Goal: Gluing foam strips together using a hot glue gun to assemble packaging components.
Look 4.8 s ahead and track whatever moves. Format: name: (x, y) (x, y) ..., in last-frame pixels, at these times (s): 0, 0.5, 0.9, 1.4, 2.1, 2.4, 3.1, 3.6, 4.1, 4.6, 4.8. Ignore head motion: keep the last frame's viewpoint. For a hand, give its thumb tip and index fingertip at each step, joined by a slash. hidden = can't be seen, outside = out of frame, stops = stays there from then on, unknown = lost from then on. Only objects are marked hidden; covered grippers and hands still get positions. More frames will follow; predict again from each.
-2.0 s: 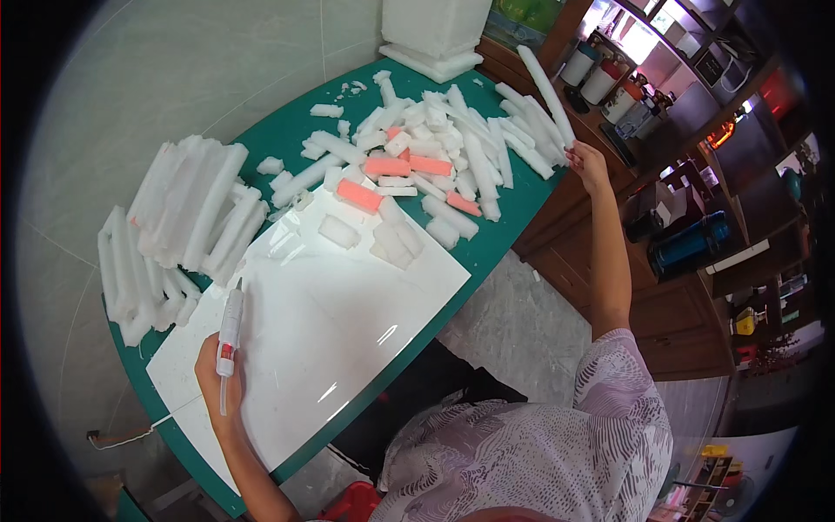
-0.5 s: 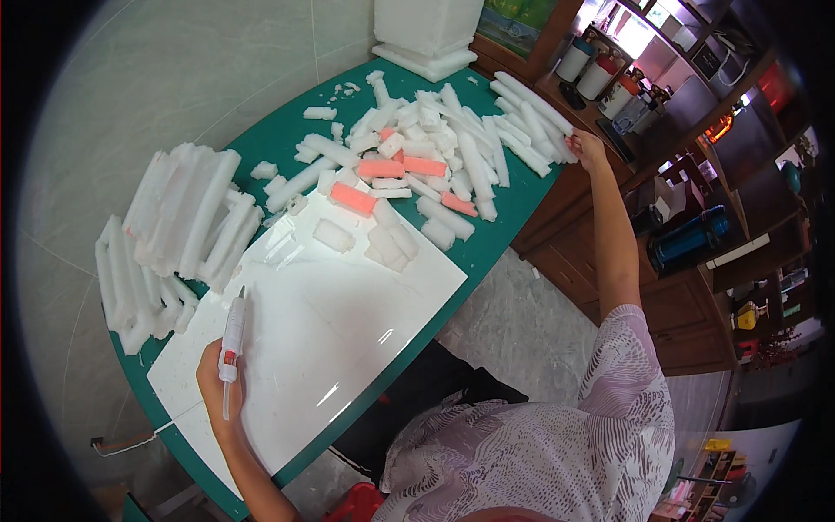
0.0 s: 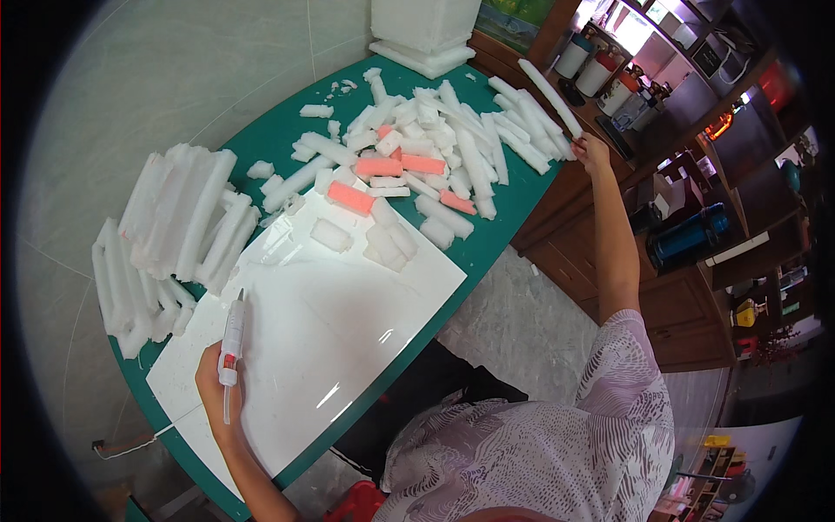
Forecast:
white hot glue gun: (232, 338) (233, 338) (233, 338) (232, 338) (233, 338) (232, 337) (235, 335) (215, 331) (199, 331) stops
long white foam strips: (552, 97) (539, 84) (554, 117) (549, 116) (555, 109) (566, 109) (557, 119) (407, 175) (334, 345) stops
left hand: (229, 358)/(226, 344) (231, 358)/(228, 343) (230, 358)/(226, 342) (228, 358)/(226, 344) (229, 359)/(226, 343) (230, 357)/(227, 344) (229, 354)/(227, 341) (214, 349)/(209, 336) (203, 348)/(194, 336) stops
right hand: (579, 129)/(575, 132) (572, 119)/(567, 122) (585, 147)/(580, 150) (579, 147)/(578, 149) (578, 139)/(575, 145) (588, 140)/(583, 142) (585, 147)/(581, 149) (509, 197)/(502, 179) (405, 314)/(376, 284) (402, 322)/(369, 298) (405, 324)/(377, 306)

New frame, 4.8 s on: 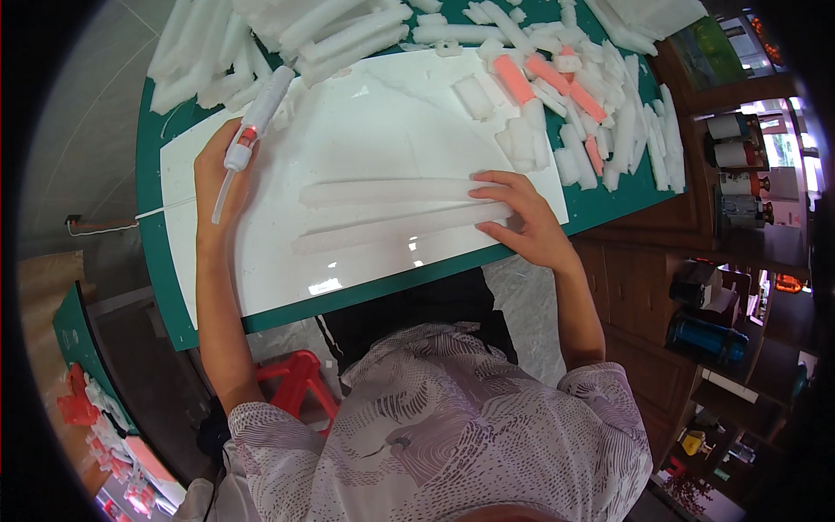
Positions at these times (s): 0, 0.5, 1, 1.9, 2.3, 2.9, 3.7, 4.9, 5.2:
white hot glue gun: (260, 117) (267, 117) (262, 121) (250, 131) (248, 124) (253, 120) (262, 127) (333, 108) (316, 108)
long white foam strips: (403, 209) (406, 209) (406, 209) (404, 219) (408, 218) (403, 210) (402, 194) (440, 147) (441, 138)
left hand: (251, 138)/(248, 123) (253, 140)/(253, 122) (249, 143)/(249, 125) (240, 150)/(243, 135) (243, 143)/(244, 136) (243, 140)/(244, 131) (245, 145)/(246, 123) (293, 129)/(299, 105) (283, 136)/(291, 111)
right hand: (484, 228)/(473, 194) (489, 229)/(483, 203) (488, 230)/(481, 178) (476, 227)/(471, 175) (477, 232)/(471, 182) (475, 229)/(470, 179) (473, 224)/(488, 156) (511, 192)/(509, 160) (515, 173)/(509, 155)

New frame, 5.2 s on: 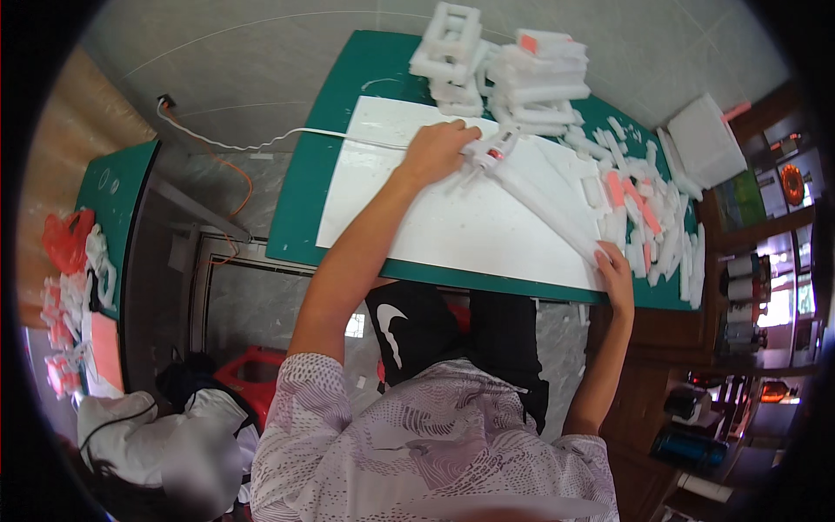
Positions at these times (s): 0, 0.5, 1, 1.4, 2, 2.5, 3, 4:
white hot glue gun: (493, 147) (446, 142) (453, 147) (449, 148) (405, 95) (439, 99) (433, 97) (448, 110)
long white foam strips: (551, 213) (523, 212) (528, 208) (531, 204) (538, 198) stops
left hand: (458, 153)/(474, 140) (417, 148)/(435, 127) (435, 152)/(445, 131) (431, 155)/(444, 131) (423, 111)/(422, 104) (419, 111)/(448, 102) (417, 108)/(440, 99) (461, 132)/(455, 111)
right hand: (594, 253)/(592, 241) (564, 255)/(569, 230) (566, 248)/(567, 223) (569, 239)/(570, 215) (573, 238)/(577, 213) (572, 239)/(576, 213) (573, 239)/(577, 213) (582, 241)/(587, 218)

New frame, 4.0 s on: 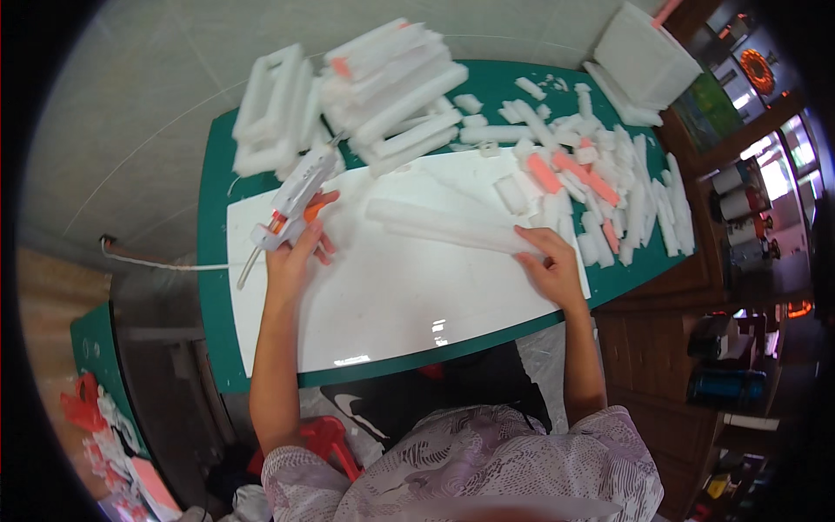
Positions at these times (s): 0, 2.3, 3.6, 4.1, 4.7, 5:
long white foam strips: (454, 227) (446, 236) (441, 243) (430, 271) (427, 278) (426, 279)
right hand: (519, 255)/(516, 228) (522, 260)/(510, 231) (504, 259)/(499, 234) (496, 281)/(486, 252) (493, 289)/(489, 266) (493, 289)/(490, 265)

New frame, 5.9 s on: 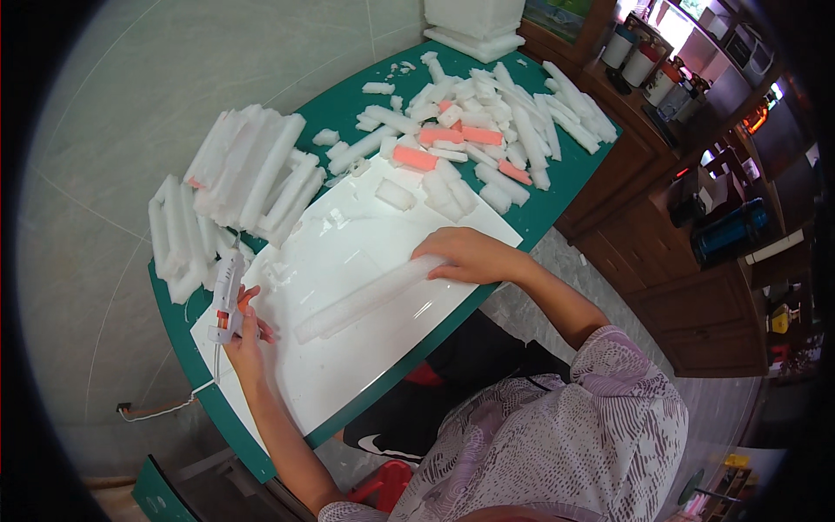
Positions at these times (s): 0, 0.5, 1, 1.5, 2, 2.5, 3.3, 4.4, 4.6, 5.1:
white hot glue gun: (227, 295) (229, 295) (233, 293) (234, 293) (234, 293) (234, 295) (232, 295) (234, 295) (235, 294) (241, 304)
pink foam block: (415, 158) (415, 158) (415, 158) (415, 158) (415, 158) (448, 115) (477, 156) (459, 154) stops
left hand: (245, 302)/(235, 283) (247, 304)/(237, 284) (250, 303)/(243, 285) (252, 303)/(242, 285) (251, 302)/(244, 285) (251, 303)/(245, 286) (249, 303)/(242, 286) (251, 305)/(245, 288) (250, 304)/(243, 289) (257, 311)/(247, 295)
right hand: (431, 275)/(416, 257) (433, 277)/(420, 258) (436, 276)/(417, 255) (440, 275)/(419, 249) (439, 169)/(433, 148) (457, 126)/(453, 102) (496, 152)/(488, 134) (407, 263)/(383, 223) (406, 151)/(397, 125) (389, 88)/(378, 74)

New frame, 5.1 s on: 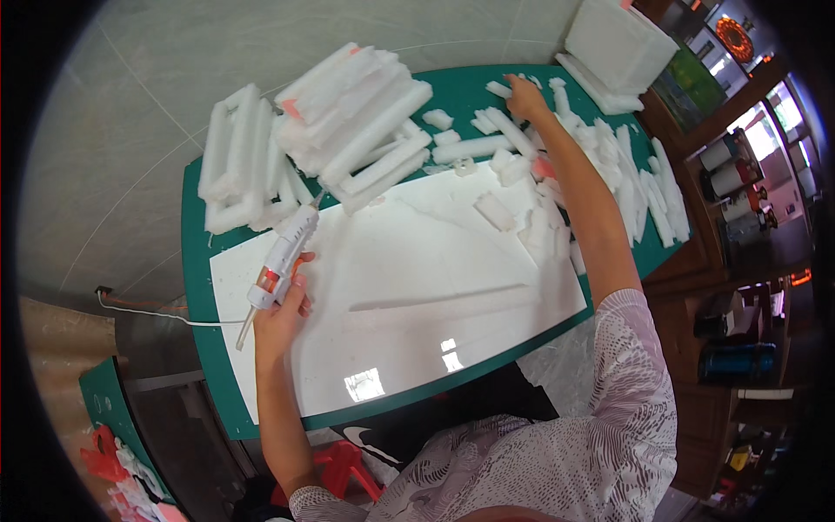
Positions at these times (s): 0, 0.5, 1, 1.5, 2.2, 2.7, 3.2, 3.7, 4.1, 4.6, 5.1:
white hot glue gun: (284, 256) (292, 237) (295, 226) (288, 225) (294, 222) (271, 241) (294, 364) (314, 352) (332, 355) (337, 350) (337, 350)
long white foam strips: (441, 291) (441, 291) (441, 291) (441, 291) (441, 291) (438, 297) (404, 273) (390, 264) stops
small white foam block: (498, 90) (509, 83) (479, 192) (522, 185) hidden hidden hidden hidden hidden hidden hidden
left hand: (301, 271)/(294, 247) (304, 258)/(303, 240) (308, 249)/(311, 237) (301, 247)/(304, 235) (304, 245)/(306, 234) (283, 268)/(276, 248) (296, 378)/(276, 356) (303, 388)/(292, 354) (315, 394)/(307, 360) stops
right hand: (507, 96)/(501, 78) (510, 89)/(509, 71) (493, 193)/(474, 151) (526, 202)/(506, 160) (486, 261)/(476, 222) (442, 311)/(413, 283) (411, 278)/(376, 257) (389, 272)/(354, 258) stops

